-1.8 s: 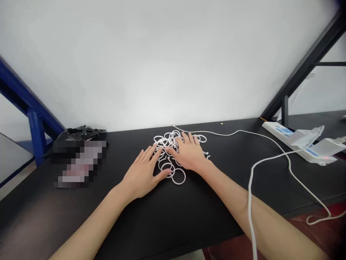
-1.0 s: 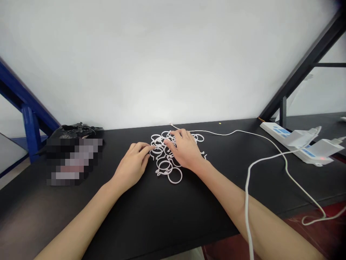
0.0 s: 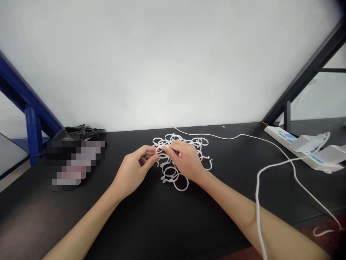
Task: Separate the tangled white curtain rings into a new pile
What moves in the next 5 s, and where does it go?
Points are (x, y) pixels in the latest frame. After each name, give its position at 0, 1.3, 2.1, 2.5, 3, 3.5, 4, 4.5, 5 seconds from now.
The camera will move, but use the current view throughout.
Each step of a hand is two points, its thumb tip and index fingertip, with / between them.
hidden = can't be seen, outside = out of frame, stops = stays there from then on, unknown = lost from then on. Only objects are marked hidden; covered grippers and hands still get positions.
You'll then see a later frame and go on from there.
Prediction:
white curtain ring: (163, 152) (162, 158) (134, 150) (127, 149) (125, 143) stops
left hand: (159, 154)/(158, 152) (150, 154)/(154, 156) (126, 152)/(126, 153) (127, 146)/(126, 143) (152, 160)/(150, 156) (150, 159)/(150, 156) (153, 160)/(155, 159) (152, 161)/(152, 166) (153, 159)/(155, 160)
right hand: (164, 147)/(165, 156) (157, 164)/(157, 151) (164, 160)/(162, 161) (168, 156)/(159, 152) (163, 159)/(161, 153) (162, 159)/(160, 158) (156, 169)/(155, 151) (157, 166)/(158, 161) (155, 168)/(155, 154)

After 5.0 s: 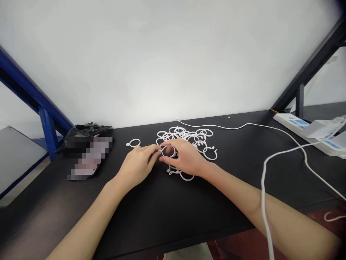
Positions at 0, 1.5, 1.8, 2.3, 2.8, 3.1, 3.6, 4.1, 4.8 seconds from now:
white curtain ring: (168, 151) hidden hidden hidden (132, 144) stops
white curtain ring: hidden (156, 146) (155, 147) (156, 145) (164, 148) (165, 151) (166, 149) (132, 142) (132, 142)
left hand: (159, 152)/(161, 152) (154, 150)/(151, 152) (149, 149)/(147, 149) (151, 148)/(148, 152) (156, 149)/(156, 153) (154, 149)/(156, 154) (157, 150)/(157, 153) (133, 143)/(129, 140) (164, 157)/(164, 156)
right hand: (161, 160)/(161, 147) (172, 147)/(173, 138) (172, 147)/(172, 138) (169, 148)/(167, 138) (163, 154)/(159, 141) (162, 159)/(162, 147) (163, 156)/(162, 142) (161, 162)/(163, 153) (164, 144)/(169, 148)

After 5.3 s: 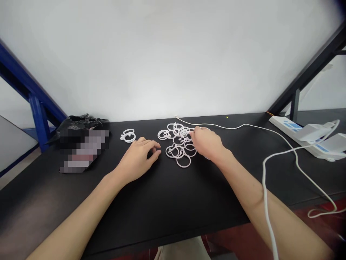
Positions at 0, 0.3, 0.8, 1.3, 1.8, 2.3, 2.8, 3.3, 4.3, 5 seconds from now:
white curtain ring: hidden hidden hidden (165, 147) (164, 146) (166, 142) (165, 145) (165, 146) (161, 141) (132, 133)
left hand: (160, 150)/(160, 149) (160, 151)/(160, 151) (160, 150)/(161, 151) (157, 149)/(161, 151) (158, 146)/(158, 149) (158, 143)/(159, 144) (159, 145)/(157, 146) (158, 144)/(154, 149) (154, 142)/(154, 141) (125, 136)/(122, 133)
right hand: (192, 132)/(195, 135) (188, 131)/(190, 134) (179, 129)/(186, 123) (163, 151)/(156, 149) (164, 149)/(157, 149) (162, 145)/(158, 137) (164, 147)/(159, 146) (163, 148)/(159, 147) (160, 148)/(154, 142) (163, 154)/(167, 153)

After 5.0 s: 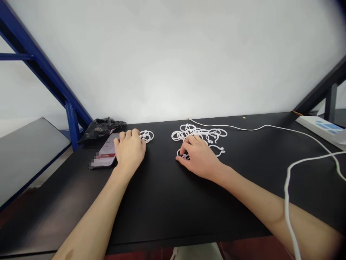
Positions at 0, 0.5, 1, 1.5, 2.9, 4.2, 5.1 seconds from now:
white curtain ring: (183, 152) (175, 154) (179, 148) (180, 154) (155, 135) (146, 145) (146, 145)
white curtain ring: hidden hidden hidden hidden (189, 142) (179, 153) (179, 150)
left hand: (142, 138)/(140, 136) (167, 152)/(175, 148) (170, 149)/(171, 149) (166, 150)/(170, 154) (150, 138)/(149, 139) (182, 159)/(183, 150) (180, 158)/(181, 146)
right hand: (178, 156)/(182, 156) (177, 156)/(176, 160) (176, 157)/(175, 141) (176, 158)/(177, 151) (182, 139)/(188, 147) (178, 148)/(179, 151) (179, 147)/(180, 151)

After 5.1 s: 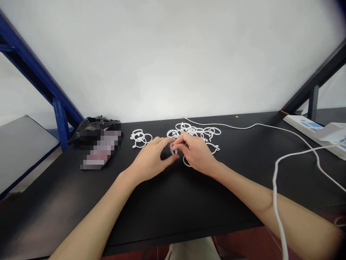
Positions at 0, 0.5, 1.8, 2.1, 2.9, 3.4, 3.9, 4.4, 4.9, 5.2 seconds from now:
white curtain ring: (174, 148) (165, 141) (141, 141) (141, 141) (141, 141) (141, 141) hidden hidden hidden hidden
white curtain ring: hidden hidden (183, 144) (177, 147) (174, 147) (170, 142) (147, 139) stops
white curtain ring: hidden hidden (173, 136) (173, 136) (173, 136) (173, 136) (174, 140) (168, 144) (170, 142) (167, 143)
white curtain ring: hidden hidden hidden hidden hidden hidden (176, 139) (173, 141) (172, 140) (170, 145)
left hand: (175, 156)/(177, 145) (168, 145)/(164, 134) (169, 148)/(169, 146) (169, 144)/(172, 150) (175, 152)/(173, 155) (170, 148)/(167, 151) (151, 142)/(147, 145) (153, 144)/(150, 148) (163, 147)/(162, 140) (163, 149)/(163, 147)
right hand: (174, 145)/(175, 149) (178, 136)/(178, 138) (185, 137)/(185, 139) (177, 139)/(177, 141) (174, 141)/(178, 145) (173, 142)/(174, 139) (178, 146)/(181, 142) (178, 146)/(179, 144) (177, 146)/(176, 149) (175, 149)/(172, 150)

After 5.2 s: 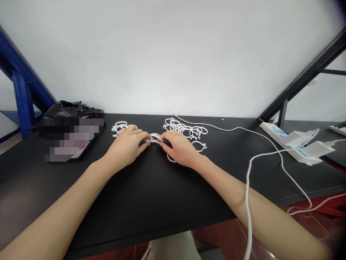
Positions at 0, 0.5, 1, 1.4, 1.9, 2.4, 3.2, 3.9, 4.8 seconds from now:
white curtain ring: (154, 137) (152, 138) (149, 136) (150, 135) (130, 129) (130, 129) hidden hidden hidden
white curtain ring: (157, 139) (157, 141) (158, 140) (166, 142) (163, 142) (159, 142) (131, 131) hidden hidden
white curtain ring: hidden hidden hidden hidden hidden hidden (166, 142) (154, 139) (128, 120)
left hand: (150, 143)/(150, 141) (153, 142)/(148, 143) (152, 145)/(147, 144) (151, 141)/(148, 142) (161, 138)/(160, 141) (163, 149)/(163, 140) (138, 129)/(132, 119) (157, 145)/(158, 131) (133, 123)/(128, 114)
right hand: (162, 144)/(159, 145) (161, 145)/(157, 145) (165, 141)/(161, 142) (174, 136)/(166, 130) (160, 140)/(160, 138) (162, 137)/(161, 141) (162, 148)/(164, 145) (162, 140)/(156, 135) (171, 134)/(172, 127)

